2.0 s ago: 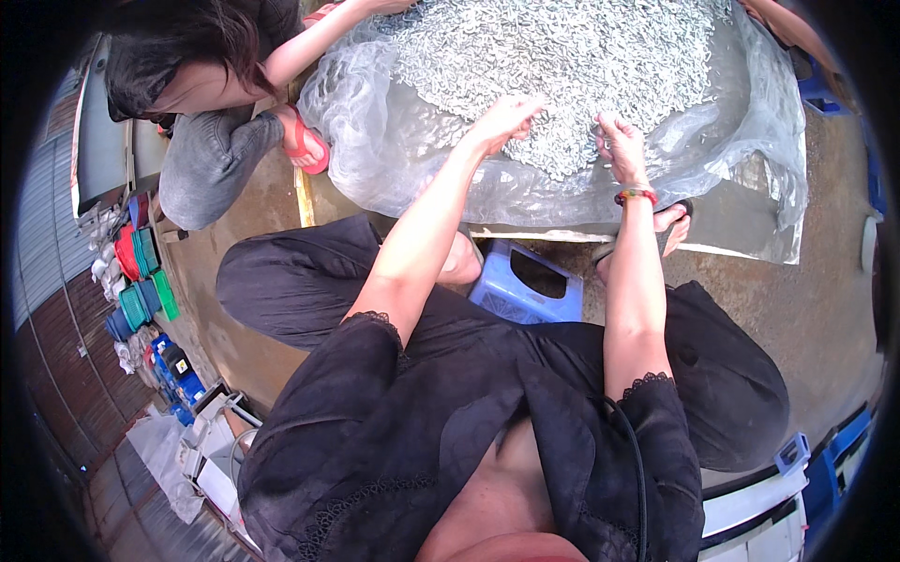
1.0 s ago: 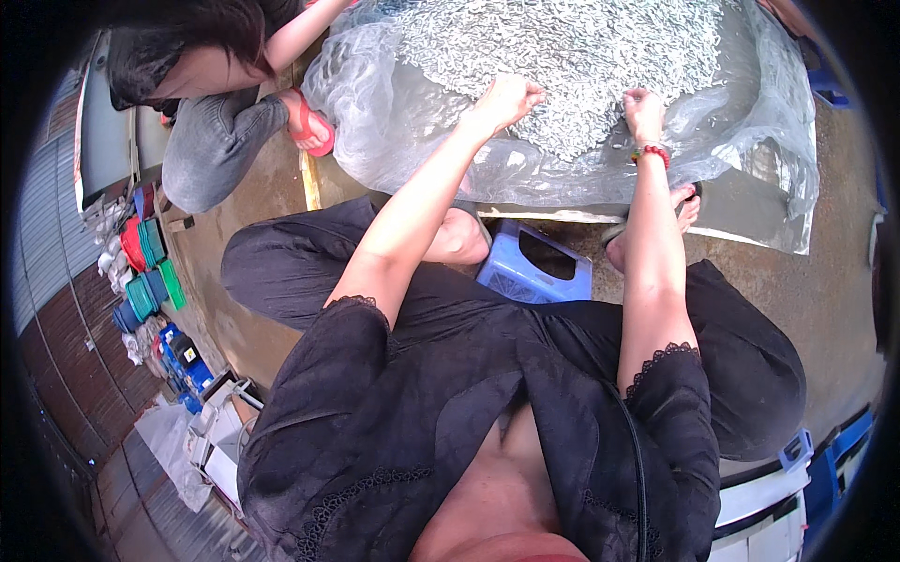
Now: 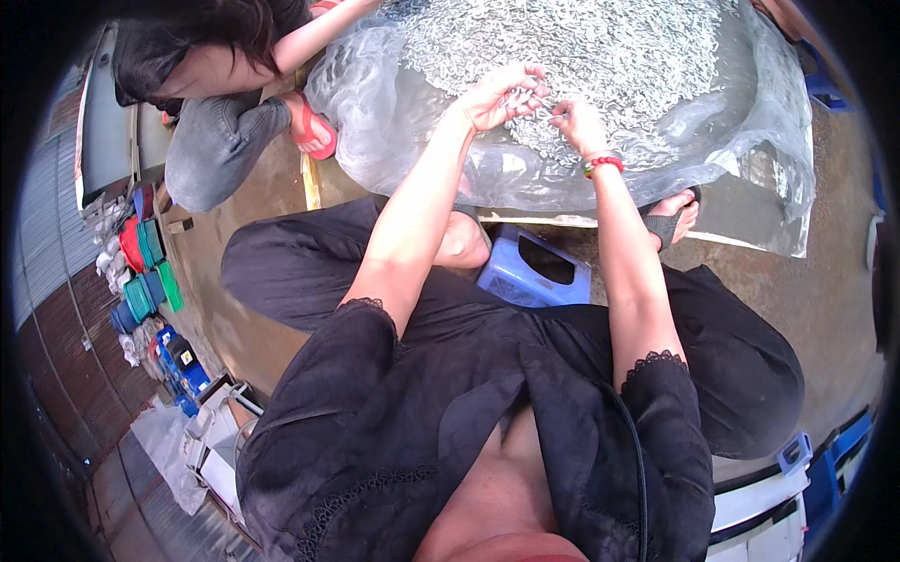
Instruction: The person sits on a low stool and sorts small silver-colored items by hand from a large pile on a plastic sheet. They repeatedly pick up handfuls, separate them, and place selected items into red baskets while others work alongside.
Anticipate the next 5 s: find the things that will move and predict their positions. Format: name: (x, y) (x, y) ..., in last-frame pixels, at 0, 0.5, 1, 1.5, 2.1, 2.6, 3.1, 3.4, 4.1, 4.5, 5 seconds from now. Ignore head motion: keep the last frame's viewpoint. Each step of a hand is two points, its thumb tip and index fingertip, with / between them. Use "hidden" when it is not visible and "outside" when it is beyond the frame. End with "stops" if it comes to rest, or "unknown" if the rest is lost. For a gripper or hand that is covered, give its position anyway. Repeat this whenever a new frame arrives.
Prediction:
handful of small silver metal hooks: (561, 118) (629, 117) (585, 138) (588, 129) (605, 126) (580, 135) (634, 124) (610, 114) (623, 126) (615, 133) (600, 136)
left hand: (535, 80)/(544, 80) (563, 129)/(553, 116) (551, 76)/(545, 92) (559, 100)/(566, 100) (569, 98)/(561, 89) (527, 72)/(538, 74) (557, 94)/(544, 90) (529, 77)/(536, 80) (564, 98)/(554, 89) (549, 100)/(541, 89) (585, 119)/(585, 115)
right hand: (551, 121)/(556, 114) (639, 100)/(634, 104) (573, 133)/(586, 136) (576, 126)/(581, 124) (598, 102)/(591, 108) (564, 123)/(573, 125) (640, 99)/(628, 102) (605, 89)/(596, 88) (626, 116)/(616, 110) (625, 108)/(610, 112) (604, 109)/(585, 102)

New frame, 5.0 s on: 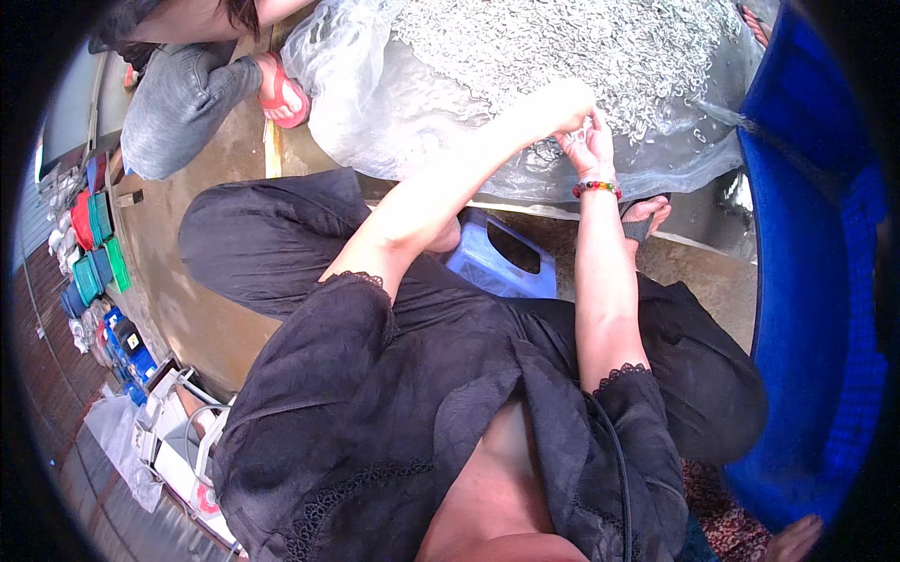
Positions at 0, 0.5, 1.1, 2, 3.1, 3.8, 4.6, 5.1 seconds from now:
handful of small silver metal hooks: (585, 132) (538, 101) (530, 73) (527, 94) hidden hidden hidden hidden
left hand: (577, 115)/(576, 110) (516, 55)/(547, 63) (515, 44)/(540, 38) (507, 63)/(539, 59) (550, 36)/(547, 35) (522, 99)/(520, 87) (542, 95)/(549, 78) (558, 107)/(559, 95)
right hand: (593, 108)/(574, 97) (616, 63)/(579, 53) (611, 26)/(579, 7) (651, 86)/(633, 67) (632, 93)/(656, 91) (558, 100)/(557, 85) (570, 125)/(576, 115) (601, 107)/(609, 98)

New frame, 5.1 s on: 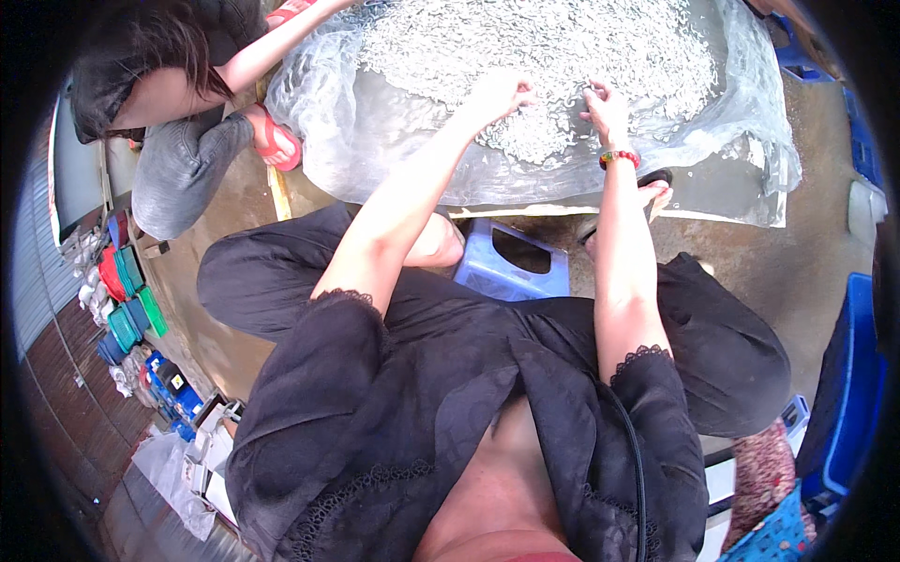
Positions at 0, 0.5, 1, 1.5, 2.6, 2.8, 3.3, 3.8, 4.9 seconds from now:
handful of small silver metal hooks: hidden hidden (545, 107) (525, 101) (515, 97) (521, 95) (517, 86) (519, 95) (554, 85)
left hand: (534, 103)/(534, 91) (490, 91)/(492, 87) (483, 88)/(494, 88) (479, 67)/(487, 68) (492, 91)/(493, 79) (500, 92)/(503, 78) (486, 70)/(480, 50) (489, 76)/(491, 68) (486, 124)/(480, 103)
right hand: (580, 93)/(587, 83) (530, 99)/(530, 98) (548, 82)/(535, 73) (519, 81)/(513, 79) (511, 83)/(512, 74) (513, 82)/(518, 72) (510, 71)/(508, 62) (511, 86)/(518, 70) (575, 67)/(549, 54)

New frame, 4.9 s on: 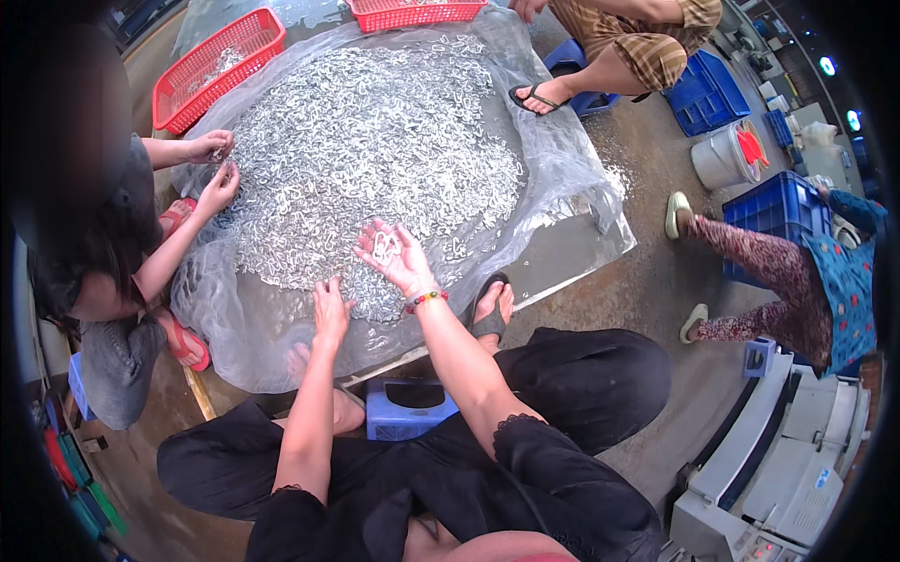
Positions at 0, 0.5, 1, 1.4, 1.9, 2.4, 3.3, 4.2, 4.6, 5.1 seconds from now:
handful of small silver metal hooks: (385, 247) (393, 248) (400, 239) (402, 235) (436, 239) (419, 247) (391, 260) (388, 260) (372, 275) (363, 264)
left hand: (346, 297)/(337, 281) (349, 276)/(329, 284) (331, 243)/(324, 231) (338, 235)/(328, 217) (359, 284)/(357, 282) (320, 276)/(327, 269) (324, 270)/(322, 266) (334, 265)/(339, 263) (337, 259)/(342, 256) (325, 241)/(325, 236)
right hand: (397, 225)/(375, 222) (402, 228)/(396, 229) (406, 220)/(390, 218) (406, 213)/(392, 209) (435, 207)/(431, 220) (360, 291)/(361, 279) (384, 261)/(389, 251) (381, 243)/(375, 243) (368, 251)/(357, 258) (356, 251)/(349, 248)

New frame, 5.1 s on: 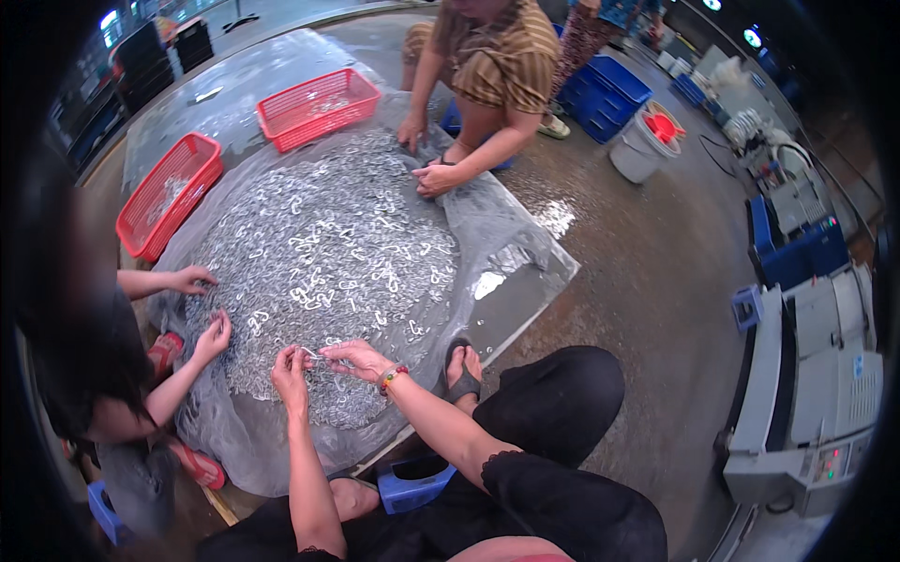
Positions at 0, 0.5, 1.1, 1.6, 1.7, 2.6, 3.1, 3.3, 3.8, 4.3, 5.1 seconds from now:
handful of small silver metal hooks: (337, 364) (348, 350) (350, 352) (351, 343) (349, 342) (368, 353) (378, 359) (373, 358) (360, 354) (383, 351) (363, 361)
left hand: (300, 351)/(299, 347) (319, 358)/(319, 352) (326, 358)/(327, 352) (317, 350)/(318, 344) (309, 349)/(311, 342) (299, 358)/(306, 352) (352, 278)/(339, 270) (369, 293)/(357, 283) (350, 330)/(349, 322) (317, 335)/(312, 321) (343, 364)/(339, 359)
right hand: (328, 354)/(322, 353) (340, 341)/(339, 345) (340, 344)/(340, 346) (343, 326)/(340, 325) (343, 325)/(340, 324) (352, 356)/(349, 352) (367, 350)/(363, 350) (376, 334)/(368, 337) (351, 339)/(349, 342) (379, 325)/(374, 326) (358, 333)/(347, 349)

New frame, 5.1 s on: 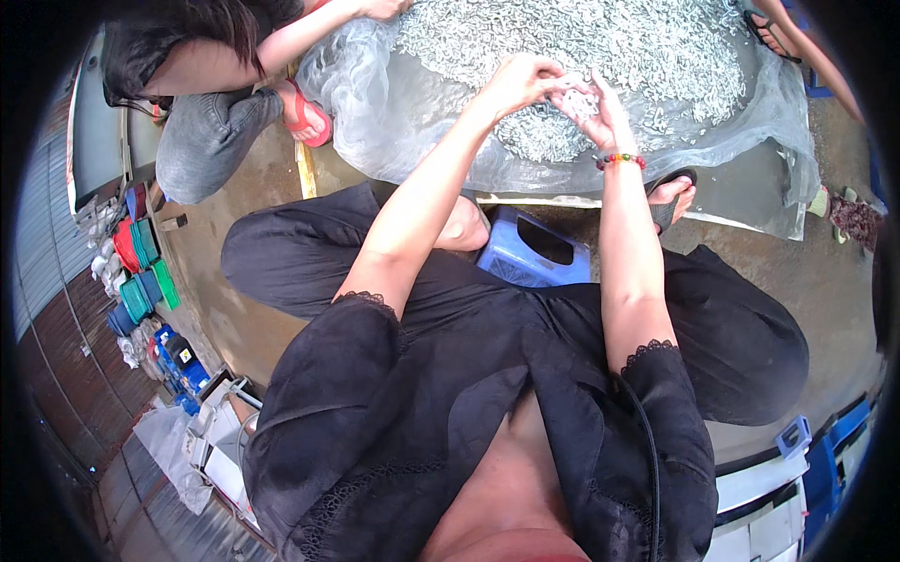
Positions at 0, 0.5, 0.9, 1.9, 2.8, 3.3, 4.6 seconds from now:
handful of small silver metal hooks: (581, 101) (623, 107) (616, 107) (600, 107) (598, 92) (627, 96) (602, 104)
left hand: (562, 87)/(558, 79) (524, 92)/(522, 88) (526, 72)/(515, 68) (513, 65)/(528, 66) (592, 67)/(587, 53) (559, 93)/(551, 77) (506, 66)/(508, 65)
right hand: (597, 71)/(570, 77) (626, 79)/(617, 74) (552, 62)/(560, 61) (582, 88)/(591, 97) (615, 70)/(593, 58) (639, 69)/(620, 61) (585, 97)/(593, 88)

